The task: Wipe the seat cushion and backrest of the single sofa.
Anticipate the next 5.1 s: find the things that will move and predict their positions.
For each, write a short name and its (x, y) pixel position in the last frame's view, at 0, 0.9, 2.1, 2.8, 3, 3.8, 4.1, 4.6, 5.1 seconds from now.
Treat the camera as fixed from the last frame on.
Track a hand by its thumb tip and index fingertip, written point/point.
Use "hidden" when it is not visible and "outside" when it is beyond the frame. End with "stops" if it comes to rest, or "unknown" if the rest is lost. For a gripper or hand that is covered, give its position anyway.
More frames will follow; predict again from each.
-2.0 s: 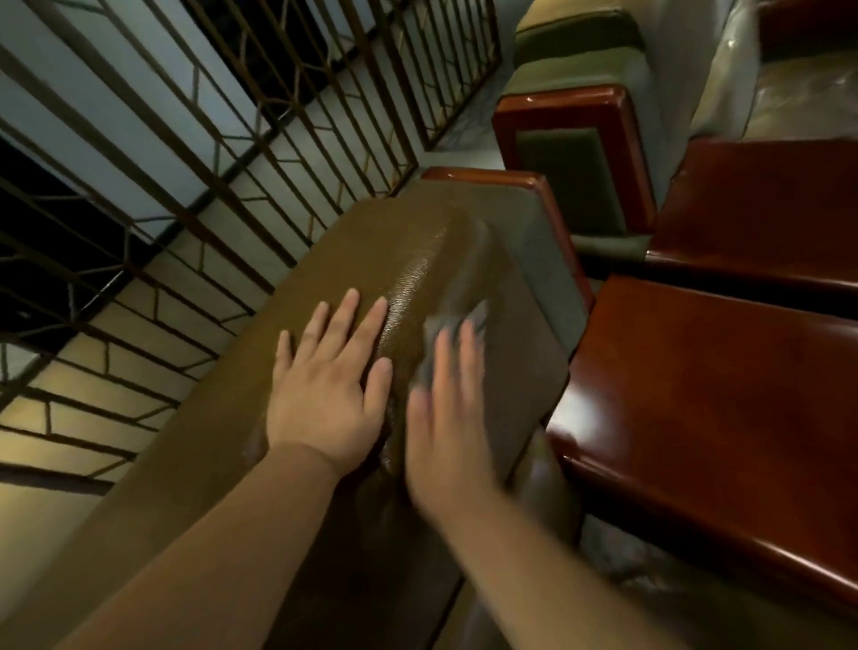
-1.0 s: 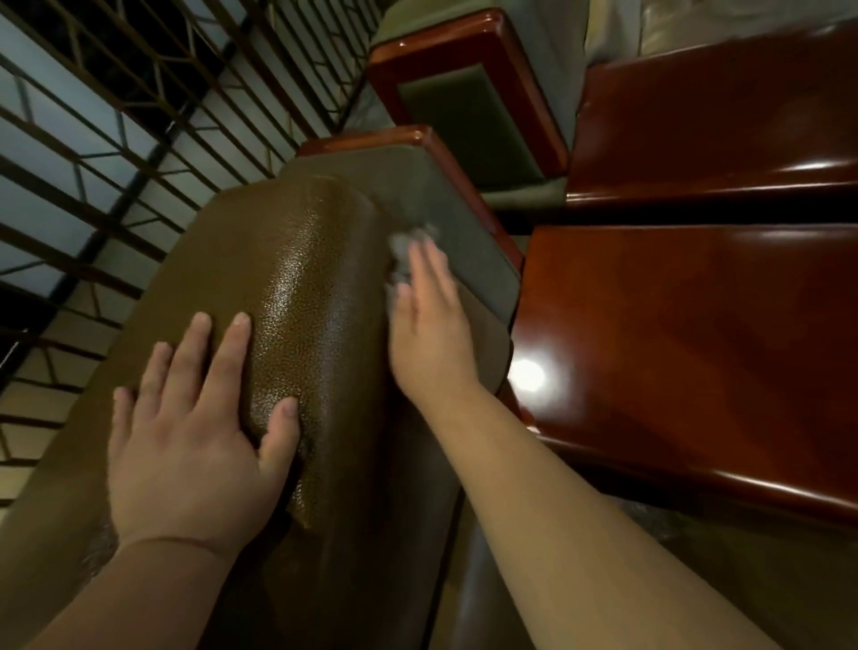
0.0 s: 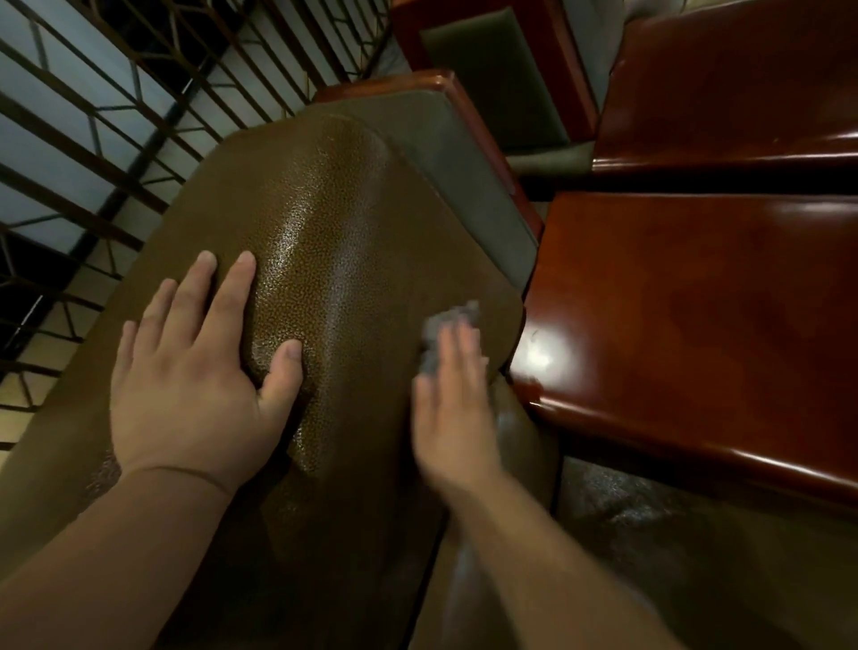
gray cleaning cloth: (446, 332) (315, 392) (220, 546) (403, 616) outside outside outside outside outside
left hand: (289, 336)/(239, 257) (278, 331)/(244, 258) (98, 620)/(115, 505) outside outside outside outside outside outside
right hand: (428, 371)/(452, 319) (278, 447)/(309, 363) (225, 614)/(235, 528) outside/(408, 588) outside outside outside outside outside

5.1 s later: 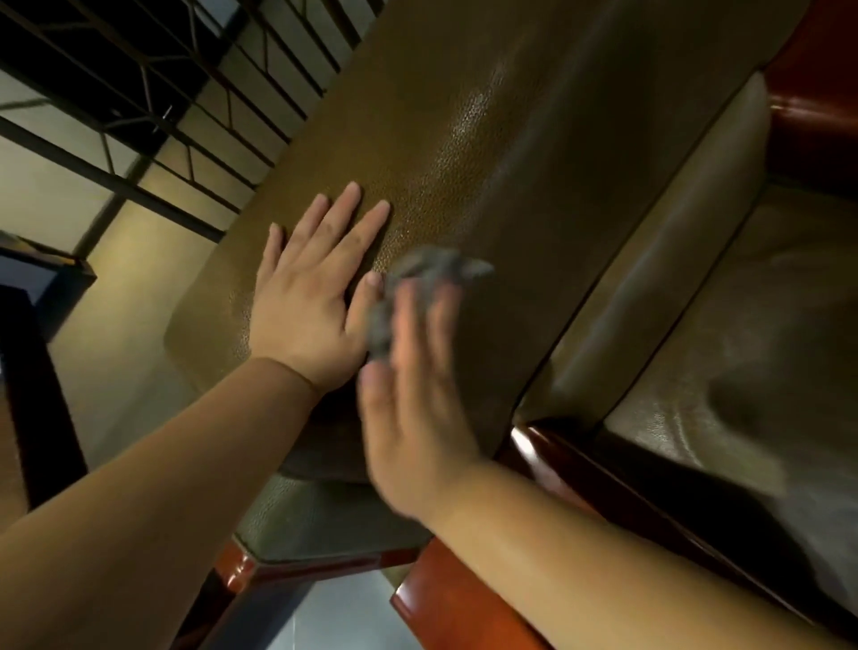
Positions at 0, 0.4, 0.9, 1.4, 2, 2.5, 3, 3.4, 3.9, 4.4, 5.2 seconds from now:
gray cleaning cloth: (418, 279) (465, 325) (420, 390) (472, 386) (505, 359) (494, 402) (425, 424) (306, 404) (491, 425) (522, 424) (351, 445)
left hand: (384, 274)/(380, 204) (371, 263)/(373, 202) (296, 325)/(259, 272) (299, 323)/(263, 269) (300, 322)/(267, 267) (315, 341)/(277, 276) (309, 361)/(310, 291) (296, 363)/(310, 298) (305, 368)/(304, 296) (304, 381)/(307, 298) (313, 385)/(309, 300)
right hand: (366, 364)/(402, 293) (449, 365)/(480, 321) (423, 367)/(385, 330) (457, 378)/(463, 320) (492, 371)/(531, 330) (471, 433)/(498, 391) (399, 442)/(430, 399) (286, 438)/(319, 376) (480, 441)/(498, 417) (525, 438)/(529, 416) (323, 465)/(388, 412)

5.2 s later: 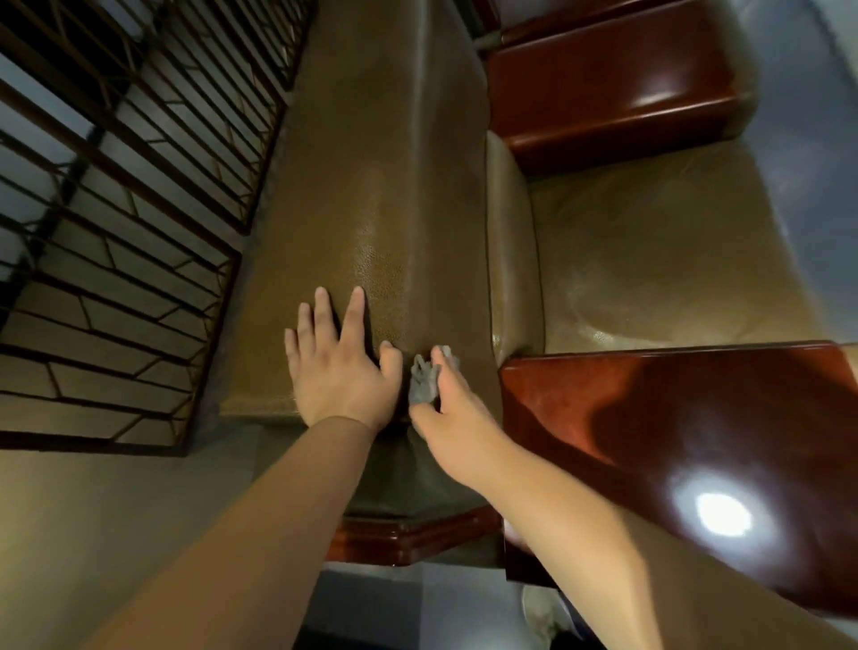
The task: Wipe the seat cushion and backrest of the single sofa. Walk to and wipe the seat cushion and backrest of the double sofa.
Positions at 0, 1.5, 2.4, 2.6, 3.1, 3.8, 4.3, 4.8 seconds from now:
gray cleaning cloth: (425, 381) hidden outside outside outside outside outside outside
left hand: (385, 340)/(353, 290) outside outside outside outside outside outside outside

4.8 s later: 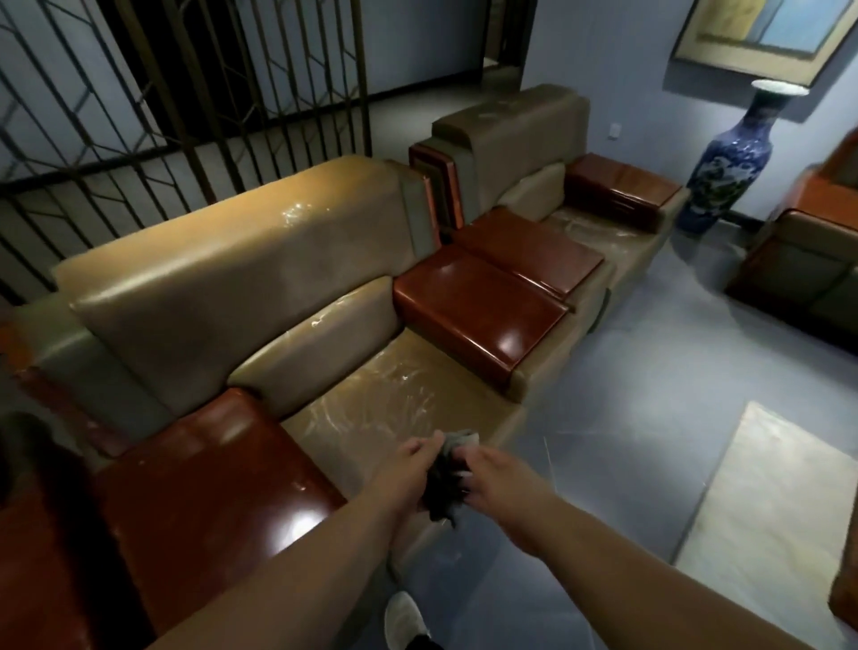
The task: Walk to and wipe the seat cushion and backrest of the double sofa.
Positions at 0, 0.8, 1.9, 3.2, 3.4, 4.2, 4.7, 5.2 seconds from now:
gray cleaning cloth: (449, 476) (424, 291) (448, 341) (436, 370) (419, 352) (408, 344) (390, 347) (399, 340)
left hand: (442, 432)/(449, 448) (380, 281)/(422, 292) (381, 383)/(380, 393) (387, 386)/(367, 383) (388, 386)/(367, 382) (375, 379)/(356, 378) stops
right hand: (462, 447)/(444, 462) (410, 298)/(416, 293) (448, 331)/(451, 341) (436, 390)/(429, 374) (413, 368)/(411, 355) (406, 359)/(403, 347) (389, 356)/(390, 349) (393, 355)/(393, 345)

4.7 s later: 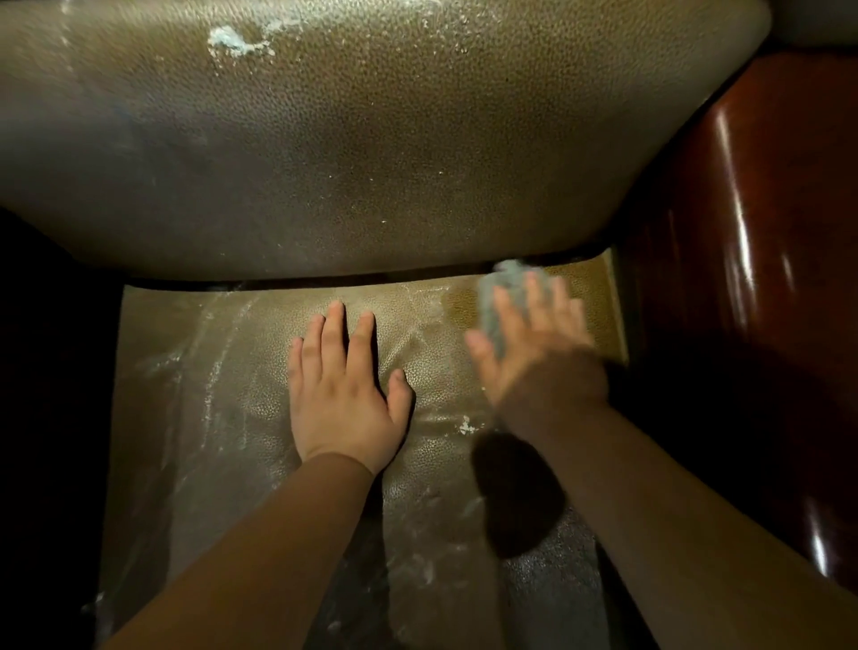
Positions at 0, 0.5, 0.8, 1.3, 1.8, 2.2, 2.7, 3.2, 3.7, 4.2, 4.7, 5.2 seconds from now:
gray cleaning cloth: (511, 295) (549, 298) (464, 314) (474, 304) (480, 303) (427, 307) (385, 308) (343, 301) (316, 299) (281, 303) (242, 310) (183, 311)
left hand: (393, 365)/(356, 314) (391, 366)/(357, 315) (391, 368)/(357, 314) (388, 367)/(358, 316) (390, 369)/(360, 317) (378, 355)/(359, 305) (313, 366)/(293, 313) (308, 376)/(282, 322) (292, 371)/(255, 312) (194, 403)/(141, 349) (180, 414)/(127, 364) (188, 418)/(131, 373)
right hand: (478, 332)/(508, 290) (493, 337)/(527, 283) (406, 367)/(438, 299) (420, 343)/(457, 291) (446, 334)/(467, 283) (371, 345)/(406, 288) (338, 349)/(376, 292) (302, 333)/(334, 286) (286, 321)/(307, 286) (240, 332)/(293, 289) (202, 342)/(261, 287) (136, 350)/(212, 294)

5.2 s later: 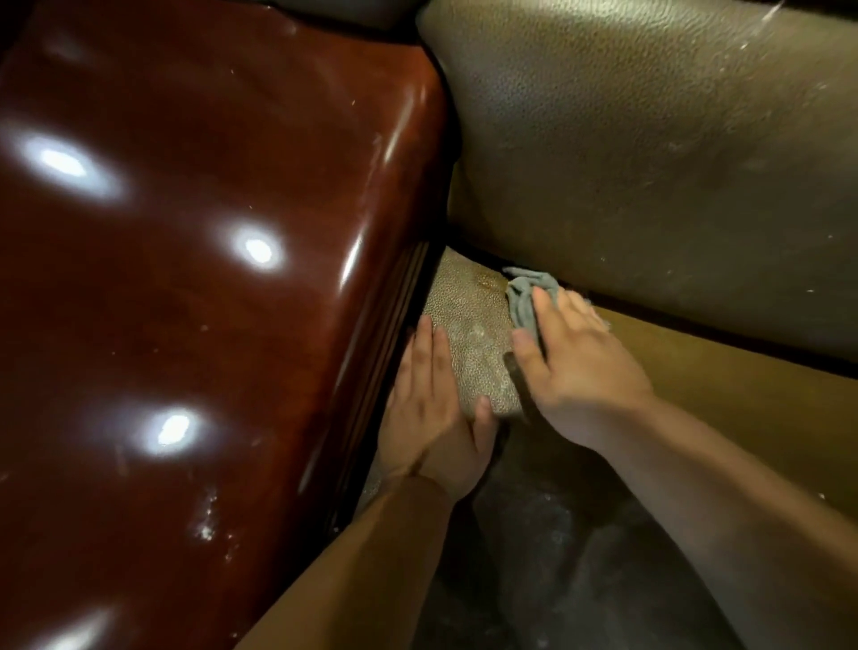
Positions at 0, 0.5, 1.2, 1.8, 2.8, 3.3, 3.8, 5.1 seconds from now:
gray cleaning cloth: (534, 296) (480, 287) (466, 280) (459, 320) (551, 360) (557, 465) (553, 503) (737, 573)
left hand: (480, 393)/(435, 329) (477, 398)/(431, 331) (446, 497)/(414, 422) (447, 498)/(395, 420) (445, 493)/(402, 420) (444, 490)/(401, 419) (446, 494)/(404, 418) (615, 528)/(590, 442)
right hand: (513, 322)/(535, 285) (485, 318)/(479, 283) (433, 323)/(426, 275) (405, 385)/(423, 321) (487, 420)/(518, 341) (500, 577)/(509, 452) (476, 608)/(508, 482) outside/(694, 544)

